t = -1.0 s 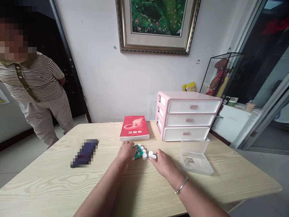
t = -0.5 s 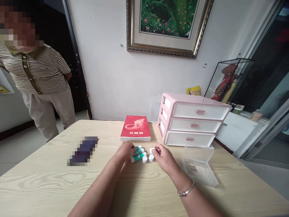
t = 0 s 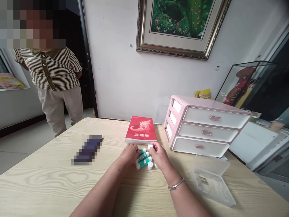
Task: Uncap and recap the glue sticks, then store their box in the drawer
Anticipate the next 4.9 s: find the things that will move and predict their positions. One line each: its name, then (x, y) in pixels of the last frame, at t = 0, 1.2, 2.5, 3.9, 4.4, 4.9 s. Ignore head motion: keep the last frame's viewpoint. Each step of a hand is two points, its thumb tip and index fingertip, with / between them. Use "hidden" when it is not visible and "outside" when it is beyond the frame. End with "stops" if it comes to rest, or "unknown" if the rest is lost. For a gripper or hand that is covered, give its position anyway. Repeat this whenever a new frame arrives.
green and white glue stick: (138, 151) (144, 153) (134, 152) (209, 180) stops
white glue stick cap: (150, 146) (150, 150) (136, 145) (201, 177) (200, 175) (198, 173)
left hand: (140, 151)/(138, 155) (149, 153)/(147, 158) (135, 140)/(136, 155) (135, 144)/(134, 147) (141, 156)/(141, 157) (141, 156)/(141, 155)
right hand: (150, 147)/(150, 143) (151, 148)/(149, 149) (153, 147)/(148, 148) (207, 183)/(205, 184) (174, 166)/(171, 159) (156, 162)/(154, 159)

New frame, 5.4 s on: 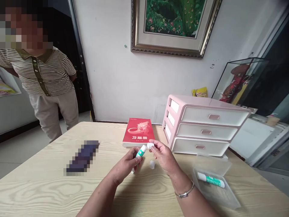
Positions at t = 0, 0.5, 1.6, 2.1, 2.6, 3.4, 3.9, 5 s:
green and white glue stick: (140, 154) (142, 157) (143, 159) (130, 159) (130, 162) (181, 181) (212, 193) (218, 195)
green and white glue stick: (134, 169) (134, 169) (134, 169) (134, 169) (134, 169) (125, 158) (122, 154) (145, 159)
white glue stick cap: (150, 146) (152, 151) (149, 157) (132, 150) (133, 153) (176, 174) (204, 188) (205, 190)
white glue stick cap: (152, 165) (152, 165) (152, 165) (152, 165) (152, 165) (152, 165) (152, 165) (155, 151)
left hand: (142, 156)/(143, 155) (146, 158)/(144, 163) (147, 161)/(147, 164) (133, 146)/(133, 159) (134, 147)/(135, 161) (133, 147)/(135, 152) (124, 154)/(120, 150) (147, 161)/(147, 166)
right hand: (151, 146)/(149, 141) (153, 153)/(150, 147) (149, 154)/(148, 156) (154, 150)/(151, 150) (149, 155)/(147, 152) unknown

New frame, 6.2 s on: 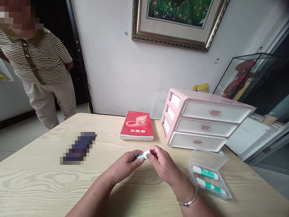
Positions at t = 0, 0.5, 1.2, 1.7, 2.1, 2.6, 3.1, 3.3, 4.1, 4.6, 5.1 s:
green and white glue stick: (142, 156) (141, 156) (127, 154) (136, 156) (182, 164) (210, 182) (151, 169) stops
white glue stick cap: (148, 154) (147, 154) (130, 147) (138, 148) (174, 157) (197, 176) (193, 175) (193, 175) hidden hidden hidden
clear plastic hinged box: (209, 179) (209, 179) (209, 179) (209, 179) (209, 179) (209, 179) (205, 180) (182, 175) (152, 171) stops
left hand: (145, 159)/(144, 163) (145, 158)/(145, 162) (130, 142)/(130, 158) (137, 147)/(140, 158) (146, 156)/(153, 158) (149, 159)/(152, 165) (149, 159)/(149, 165) (148, 158)/(147, 154) (142, 165)/(142, 152) (138, 179)/(144, 169) (141, 182)/(145, 169)
right hand: (148, 153)/(149, 155) (147, 154)/(145, 153) (151, 147)/(146, 150) (142, 160)/(141, 148) (178, 165)/(174, 154) (208, 179)/(198, 170) (218, 186)/(210, 180) (196, 180)/(189, 172) (163, 161)/(160, 148) (164, 180)/(155, 169) (162, 184)/(156, 170)

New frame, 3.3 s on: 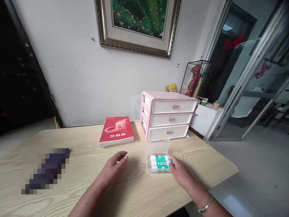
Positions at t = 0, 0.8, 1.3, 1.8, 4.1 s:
clear plastic hinged box: (159, 162) (131, 165) (131, 166) (131, 166) (136, 163)
left hand: (128, 156)/(128, 153) (123, 163)/(122, 153) (122, 178)/(126, 167) (124, 179)/(127, 166) (127, 176)/(134, 154)
right hand: (170, 162)/(165, 158) (141, 155)/(138, 144) (145, 170)/(136, 163) (143, 174)/(137, 164) unknown

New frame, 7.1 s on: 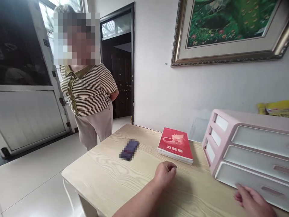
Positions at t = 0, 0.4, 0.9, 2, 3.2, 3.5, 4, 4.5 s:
left hand: (176, 170)/(179, 169) (176, 163)/(173, 135) (160, 144)/(156, 111) (166, 139)/(161, 112) (165, 141)/(162, 112) (165, 139)/(163, 114) (165, 136)/(162, 113) (164, 135)/(160, 113)
right hand: (232, 186)/(233, 188) (206, 174)/(203, 148) (215, 152)/(220, 120) (200, 143)/(205, 120) (201, 146)/(209, 119) (200, 142)/(204, 120) (200, 141)/(203, 120) (197, 142)/(199, 122)

